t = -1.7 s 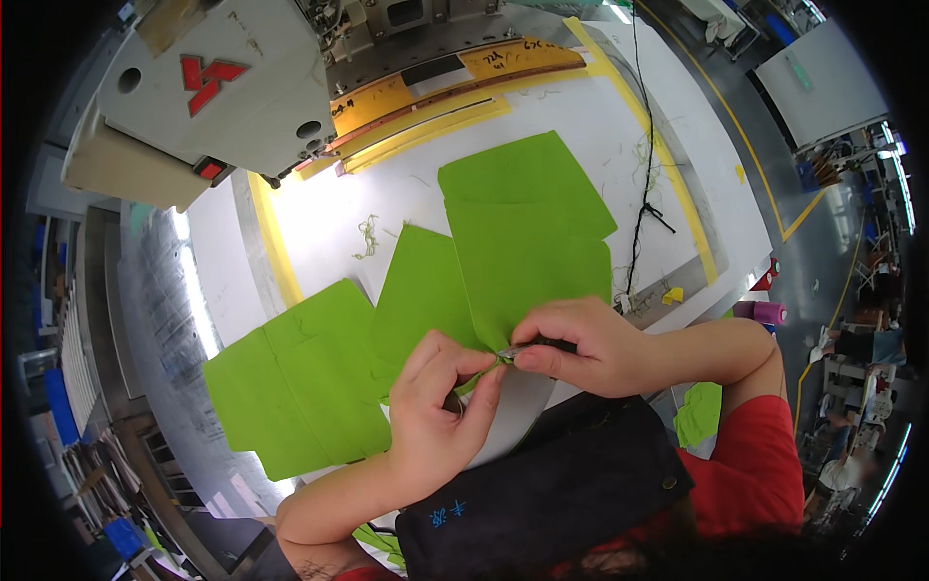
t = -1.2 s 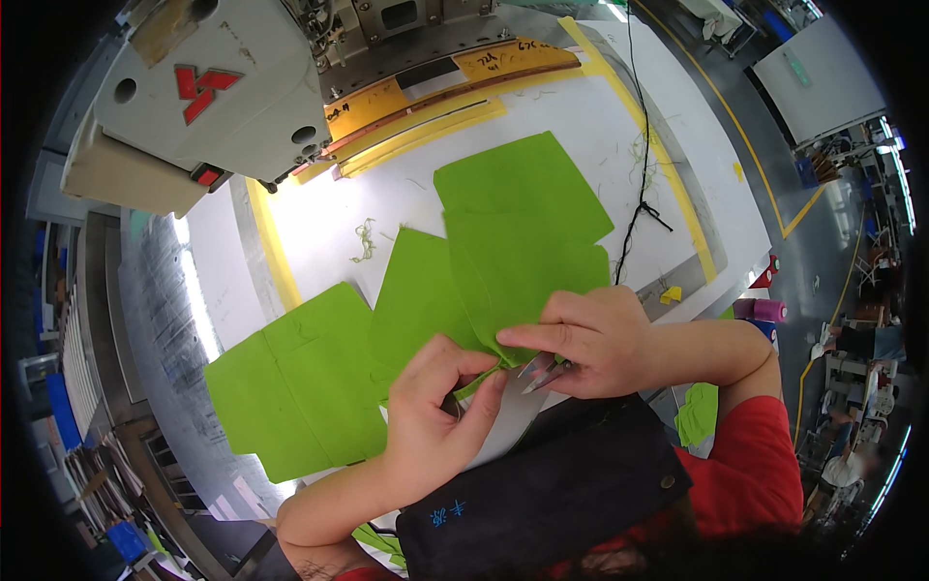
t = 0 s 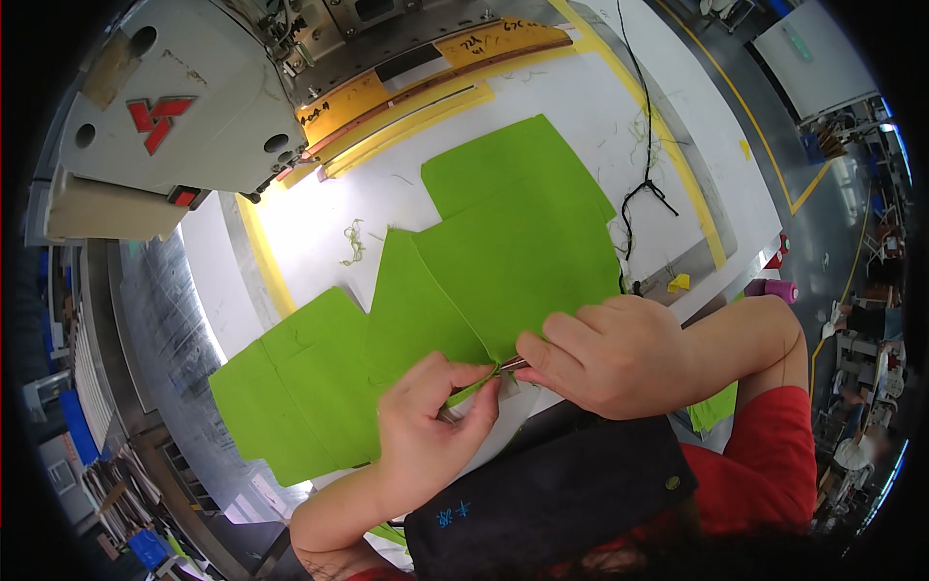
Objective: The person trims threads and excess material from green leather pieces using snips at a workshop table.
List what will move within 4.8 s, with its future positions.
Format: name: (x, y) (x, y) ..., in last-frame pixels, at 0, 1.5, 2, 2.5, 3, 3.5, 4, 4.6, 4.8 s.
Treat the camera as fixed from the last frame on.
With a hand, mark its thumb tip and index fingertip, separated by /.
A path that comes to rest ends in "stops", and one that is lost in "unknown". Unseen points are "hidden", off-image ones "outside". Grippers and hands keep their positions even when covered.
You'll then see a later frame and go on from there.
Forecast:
metal thread snips: (517, 365) (538, 372) (514, 381) (511, 376) (528, 400) (544, 382) (515, 393) (526, 390) (528, 396)
left hand: (489, 381)/(483, 373) (480, 388)/(477, 377) (490, 400)/(484, 391) (490, 393)/(488, 388) (497, 402)/(495, 392) (478, 407)/(478, 392) (490, 415)/(487, 403) (486, 415)/(490, 411) (488, 418)/(489, 412)
right hand: (542, 370)/(539, 345) (530, 384)/(518, 341) (544, 387)/(540, 355) (541, 381)/(542, 357) (540, 372)/(513, 361) (540, 385)/(530, 351) (542, 401)/(542, 369) (519, 414)/(520, 391) (520, 422)/(522, 395)

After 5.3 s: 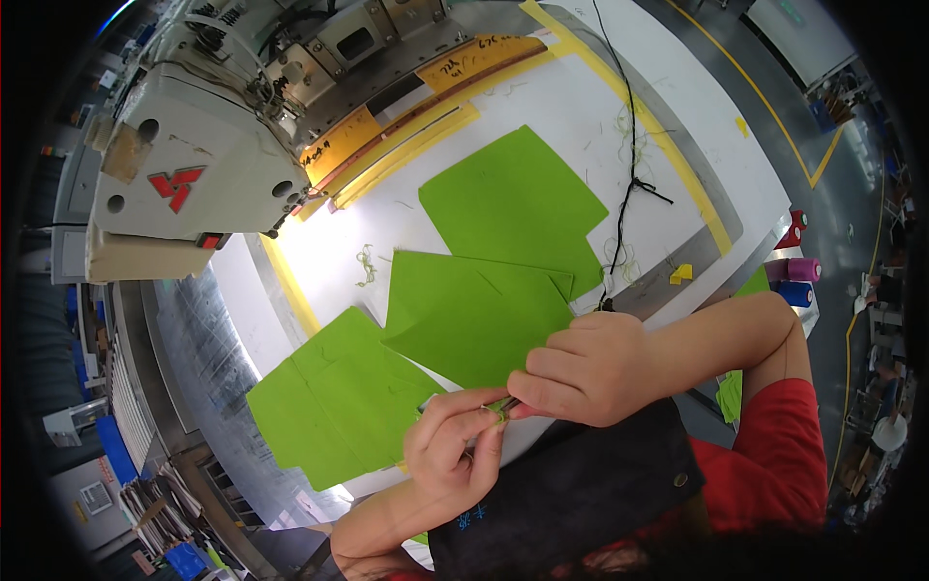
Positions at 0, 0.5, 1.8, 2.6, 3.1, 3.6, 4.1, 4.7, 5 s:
stitched green leather piece: (491, 276) (486, 279) (465, 350) (461, 357) (461, 362) (463, 350) (459, 338) (393, 336) (381, 374)
metal thread snips: (509, 404) (543, 374) (498, 217) (495, 286) (492, 307) (526, 217) (530, 212) (554, 236) (566, 249)
left hand: (495, 416)/(490, 413) (484, 409)/(476, 403) (425, 314)/(402, 289) (411, 326)/(403, 332) (413, 334)/(403, 334) (404, 333)/(392, 326) (402, 323)/(392, 319) (251, 335)/(260, 336) (216, 360)/(227, 360)
right hand: (525, 410)/(530, 381) (523, 400)/(518, 373) (452, 263)/(420, 250) (477, 300)/(467, 274) (468, 312)/(461, 283) (472, 272)/(469, 249) (460, 251)/(467, 248) (710, 73)/(704, 67) (733, 80)/(734, 76)

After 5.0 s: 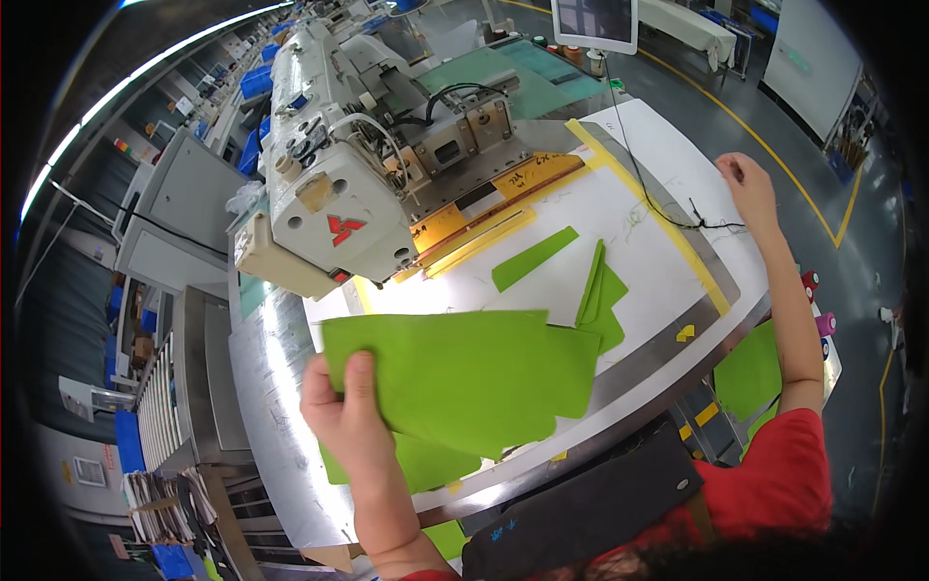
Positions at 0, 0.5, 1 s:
stitched green leather piece: (462, 378) (522, 391) (524, 398)
metal thread snips: (582, 301) (593, 313) (556, 258)
left hand: (345, 350)/(349, 355) (472, 358)/(463, 366) (503, 387)/(486, 378)
right hand: (721, 164)/(722, 160) (551, 313)/(556, 304) (527, 271)/(541, 257)

